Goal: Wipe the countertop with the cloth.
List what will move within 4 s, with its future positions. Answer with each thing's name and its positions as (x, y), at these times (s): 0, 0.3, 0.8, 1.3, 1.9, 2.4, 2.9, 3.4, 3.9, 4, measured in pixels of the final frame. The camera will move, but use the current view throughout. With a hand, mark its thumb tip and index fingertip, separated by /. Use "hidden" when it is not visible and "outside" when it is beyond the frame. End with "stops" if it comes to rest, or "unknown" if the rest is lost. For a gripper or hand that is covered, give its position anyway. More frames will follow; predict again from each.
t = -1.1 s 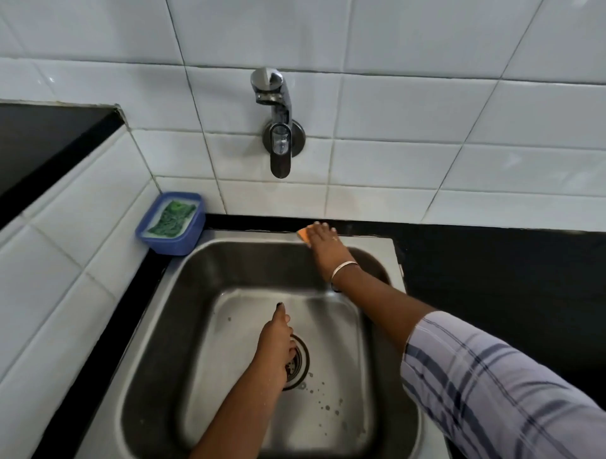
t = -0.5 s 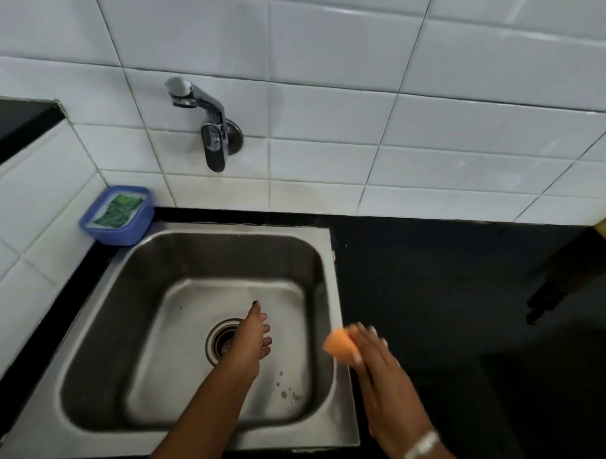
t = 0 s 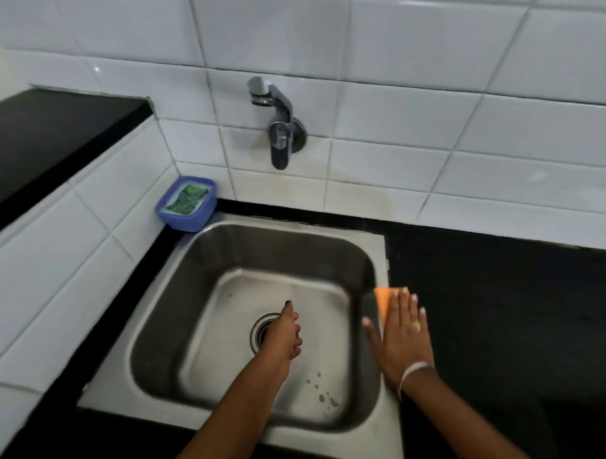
orange cloth: (390, 307) (348, 231) (240, 305) (277, 364) (228, 385) (72, 446) (52, 449) (44, 450) stops
left hand: (290, 304)/(299, 317) (230, 305)/(247, 315) (215, 306)/(233, 316) (256, 335)/(255, 330) (180, 362)/(202, 363) outside/(38, 458) outside outside outside outside
right hand: (369, 314)/(396, 301) (338, 245)/(356, 224) (253, 295)/(237, 279) (269, 336)/(265, 321) (187, 364)/(194, 352) (74, 392)/(83, 384) (77, 393)/(80, 393) (85, 381)/(93, 361) (72, 452)/(59, 412) (74, 453)/(61, 413)

